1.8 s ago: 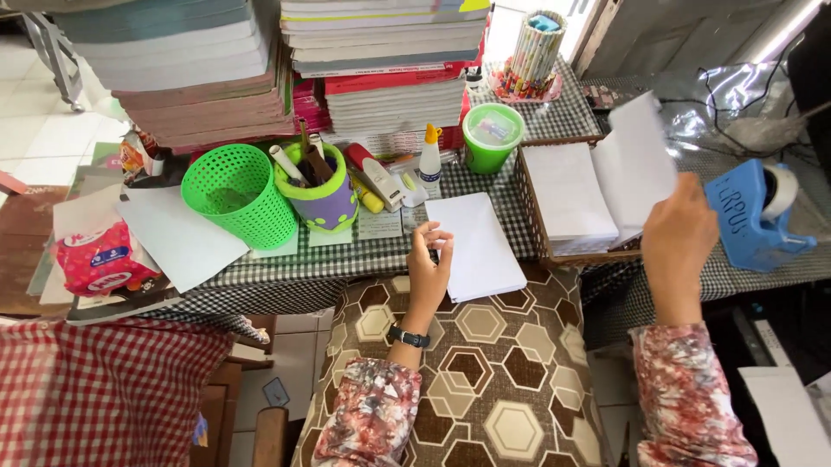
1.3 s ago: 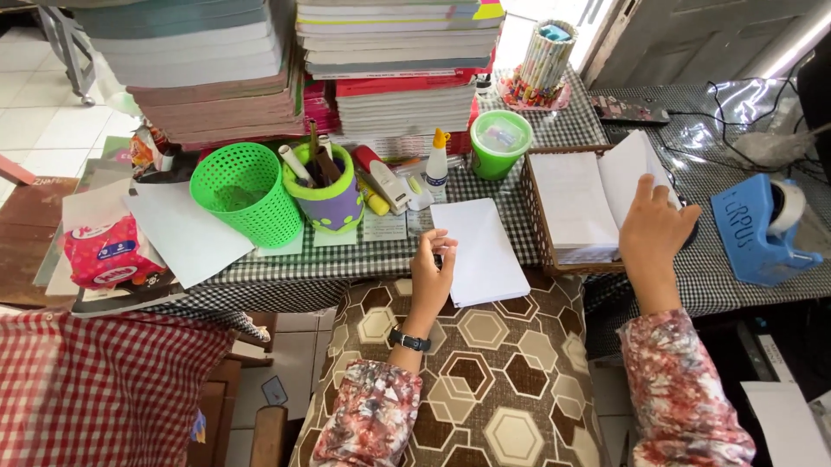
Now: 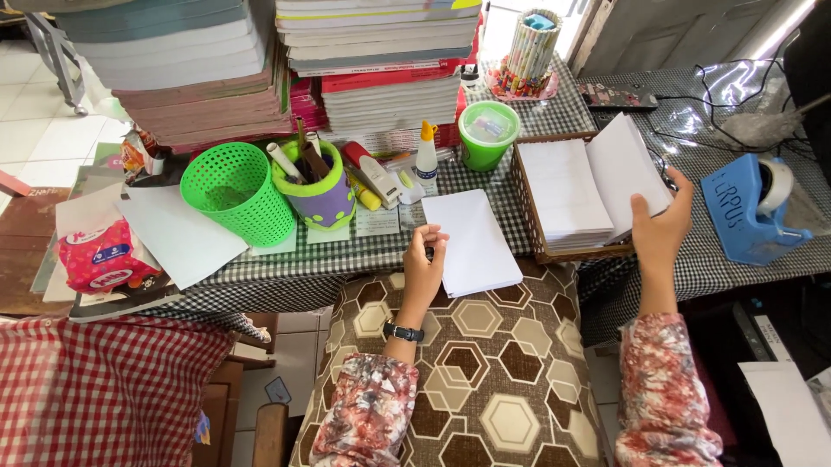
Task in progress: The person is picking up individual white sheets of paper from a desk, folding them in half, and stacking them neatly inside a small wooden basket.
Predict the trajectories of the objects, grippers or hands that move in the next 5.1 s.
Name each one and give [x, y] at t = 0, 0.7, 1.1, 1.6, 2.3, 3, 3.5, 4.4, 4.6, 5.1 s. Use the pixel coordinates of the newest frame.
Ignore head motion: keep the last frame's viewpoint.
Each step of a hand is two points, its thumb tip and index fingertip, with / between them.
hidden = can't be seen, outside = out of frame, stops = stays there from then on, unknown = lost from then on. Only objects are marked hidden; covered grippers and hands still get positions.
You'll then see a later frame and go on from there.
thin bunch of white sheets: [473, 241] [473, 241] [473, 241] [473, 241] [454, 239] [463, 223] [459, 241] [455, 247] [454, 245] [443, 235]
left hand: [441, 240]/[439, 230] [442, 240]/[440, 229] [443, 240]/[441, 229] [438, 247]/[428, 227] [430, 246]/[412, 227] [430, 233]/[420, 225] [431, 240]/[432, 229] [436, 249]/[441, 238] [435, 252]/[439, 241] [429, 241]/[430, 231]
right hand: [639, 196]/[668, 170] [638, 189]/[689, 162] [615, 153]/[656, 116] [501, 214]/[508, 186] [464, 260]/[471, 232] [514, 229]/[501, 219] [490, 244]/[476, 239] [484, 249]/[462, 234] [486, 247]/[464, 235] [507, 242]/[470, 238]

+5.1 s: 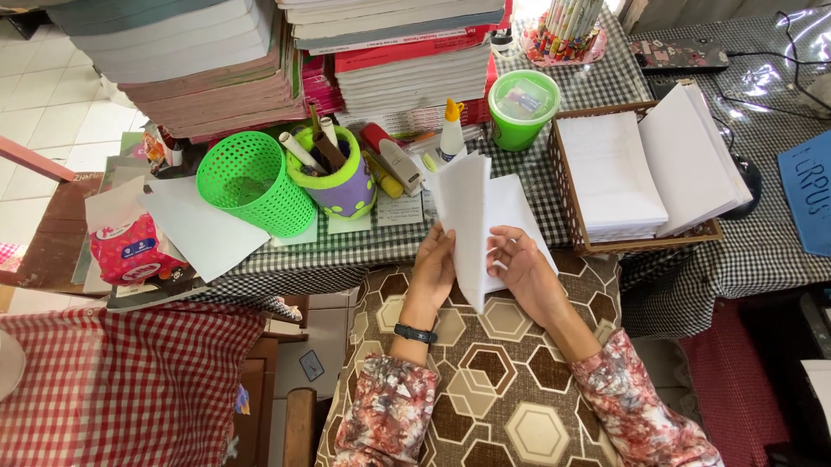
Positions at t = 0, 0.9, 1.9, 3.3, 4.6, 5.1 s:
thin bunch of white sheets: [466, 226] [504, 219] [496, 208] [602, 166] [611, 169] [611, 169]
thin bunch of white sheets: [509, 210] [509, 210] [509, 210] [509, 210] [469, 234] [470, 228]
left hand: [451, 233]/[451, 222] [479, 243]/[444, 203] [472, 236]/[451, 216] [473, 244]/[462, 223] [448, 236]/[434, 221] [448, 230]/[436, 208]
right hand: [535, 240]/[494, 231] [514, 241]/[531, 204] [517, 239]/[525, 212] [634, 177]/[650, 149] [484, 263]/[497, 230] [502, 248]/[536, 205]

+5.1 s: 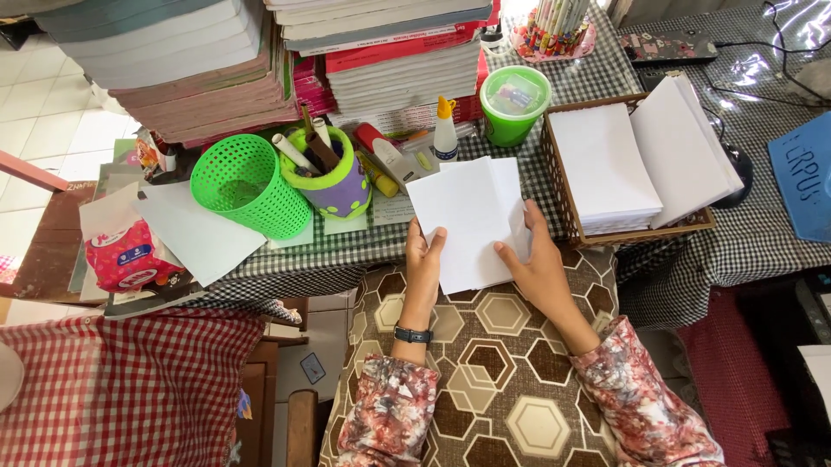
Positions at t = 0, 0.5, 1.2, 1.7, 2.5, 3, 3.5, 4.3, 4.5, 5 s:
thin bunch of white sheets: [465, 223] [503, 182] [502, 197] [574, 161] [594, 159] [604, 163] stops
thick stack of white sheets: hidden [497, 244] [497, 244] [497, 244] [497, 244] [490, 224] [467, 229] [492, 230] [490, 232] [479, 237]
left hand: [444, 228]/[432, 207] [475, 206]/[454, 173] [460, 222]/[447, 196] [484, 227]/[478, 210] [476, 242]/[448, 207] [478, 246]/[459, 229] [461, 238]/[440, 225] [438, 247]/[407, 225] [433, 248]/[402, 226] [434, 250]/[416, 230]
right hand: [498, 244]/[531, 200] [523, 205]/[542, 178] [506, 220]/[526, 179] [588, 210]/[622, 176] [622, 188]/[637, 133] [503, 229]/[512, 207] [491, 244]/[505, 218] [482, 258]/[491, 226] [497, 250]/[513, 220] [497, 250]/[509, 222]

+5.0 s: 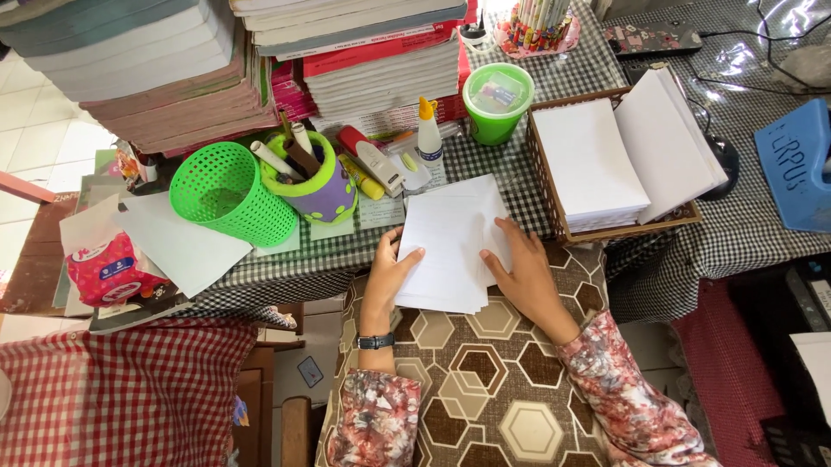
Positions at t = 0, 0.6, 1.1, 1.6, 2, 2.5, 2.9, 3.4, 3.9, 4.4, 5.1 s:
loose bunch of white sheets: [669, 144] [669, 144] [669, 144] [669, 144] [669, 144] [669, 144] [669, 144] [669, 144] [669, 144] [669, 144] [628, 127]
thick stack of white sheets: [449, 244] [441, 251] [438, 244] [437, 238] [466, 179] [447, 172] [451, 169] [479, 158] [618, 143] [601, 150] [622, 145]
left hand: [422, 252]/[404, 231] [418, 249]/[408, 235] [418, 247]/[414, 227] [412, 243]/[400, 216] [434, 215]/[400, 180] [438, 199]/[396, 168] [445, 205]/[400, 174] [452, 213]/[439, 184] [564, 214]/[548, 173] [567, 206]/[561, 191] [573, 198]/[560, 176]
right hand: [483, 250]/[495, 221] [495, 245]/[501, 215] [491, 247]/[498, 216] [494, 246]/[497, 223] [481, 206]/[502, 177] [480, 190]/[485, 161] [479, 197]/[490, 164] [511, 206]/[514, 177] [623, 169]/[625, 144] [617, 171]/[626, 162] [661, 160]/[676, 128]

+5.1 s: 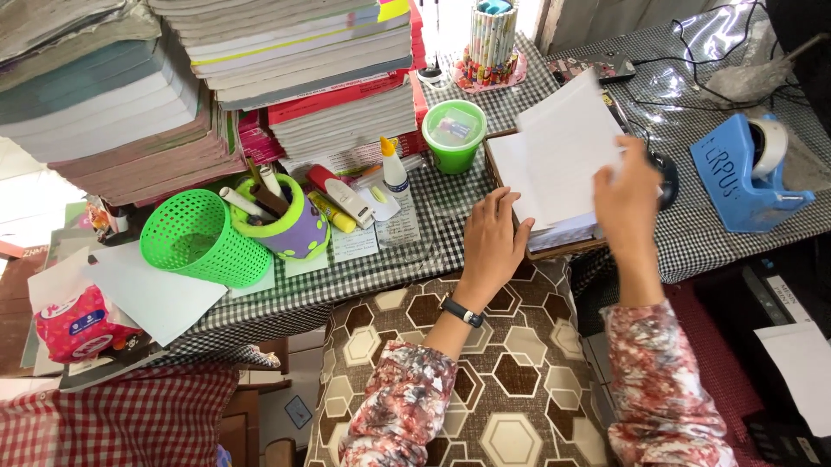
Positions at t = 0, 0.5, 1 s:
loose bunch of white sheets: [571, 149] [602, 139] [601, 137]
left hand: [529, 217]/[516, 197] [538, 225]/[530, 214] [537, 227]/[531, 214]
right hand: [601, 177]/[611, 148] [619, 175]/[612, 146] [625, 176]/[616, 143]

